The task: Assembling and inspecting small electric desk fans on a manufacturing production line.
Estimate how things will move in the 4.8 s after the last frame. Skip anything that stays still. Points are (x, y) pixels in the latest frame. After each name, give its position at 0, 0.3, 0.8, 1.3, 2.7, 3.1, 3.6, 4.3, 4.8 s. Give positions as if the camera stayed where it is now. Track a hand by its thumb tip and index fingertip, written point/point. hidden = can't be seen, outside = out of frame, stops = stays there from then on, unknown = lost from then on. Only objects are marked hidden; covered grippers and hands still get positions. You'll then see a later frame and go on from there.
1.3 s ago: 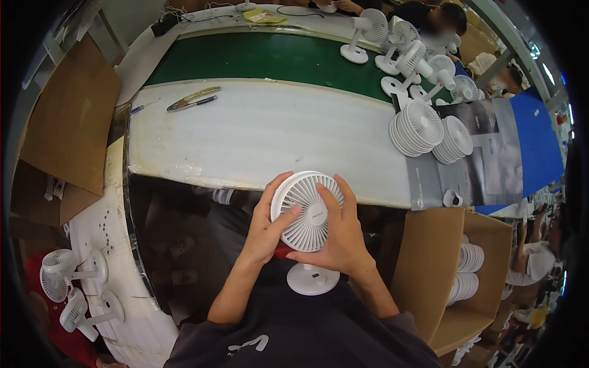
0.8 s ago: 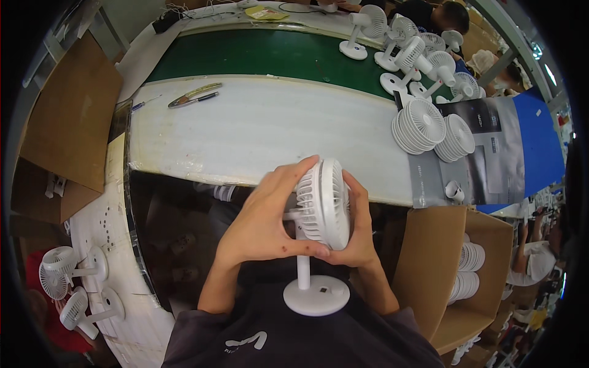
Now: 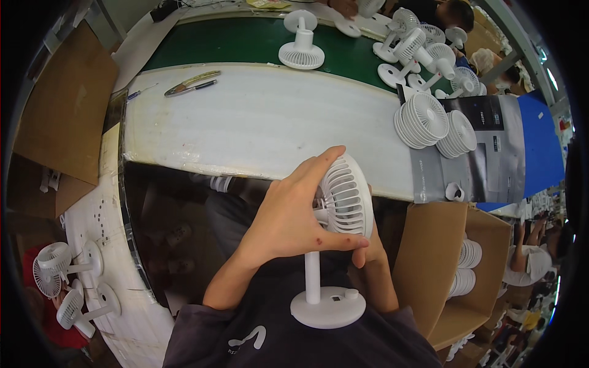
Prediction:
white desk fan: (336, 225) (325, 223) (314, 211) (327, 219) (284, 243) (227, 232) (83, 251) (74, 216) (73, 221)
white desk fan: (301, 46) (301, 46) (301, 46) (301, 46) (301, 46) (301, 46) (301, 46) (301, 46) (288, 31)
left hand: (352, 239)/(336, 153) (336, 252)/(335, 156) (326, 218)/(331, 156) (339, 249)/(353, 200) (270, 238)/(281, 209) (201, 259)/(193, 199) (72, 254)/(50, 238) (51, 201)/(40, 194) (262, 71)/(268, 51)
right hand: (354, 263)/(342, 168) (319, 261)/(349, 167) (306, 238)/(334, 173) (363, 191)/(333, 188) (264, 261)/(280, 219) (287, 215)/(298, 178) (331, 171)/(334, 160) stops

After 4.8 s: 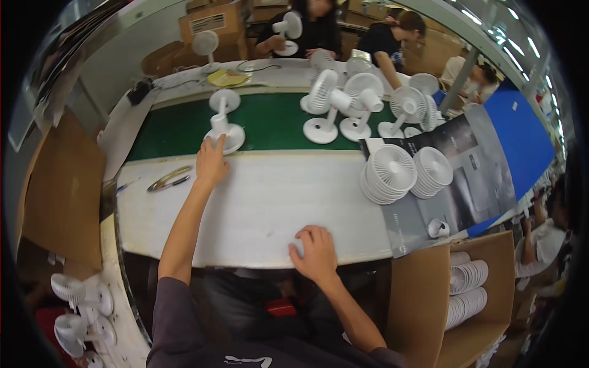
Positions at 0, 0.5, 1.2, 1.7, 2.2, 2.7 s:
white desk fan: (224, 127) (214, 115) (247, 227) (262, 261) (290, 296) (241, 315)
left hand: (223, 159)/(224, 139) (196, 111)/(193, 97) (256, 175)/(259, 165) (268, 229)/(267, 193) (290, 255)/(295, 234) (218, 288)/(211, 263)
right hand: (296, 246)/(301, 237) (295, 246)/(300, 238) (305, 248)/(307, 241) (307, 264)/(306, 247) (309, 292)/(309, 263) (335, 275)/(337, 265)

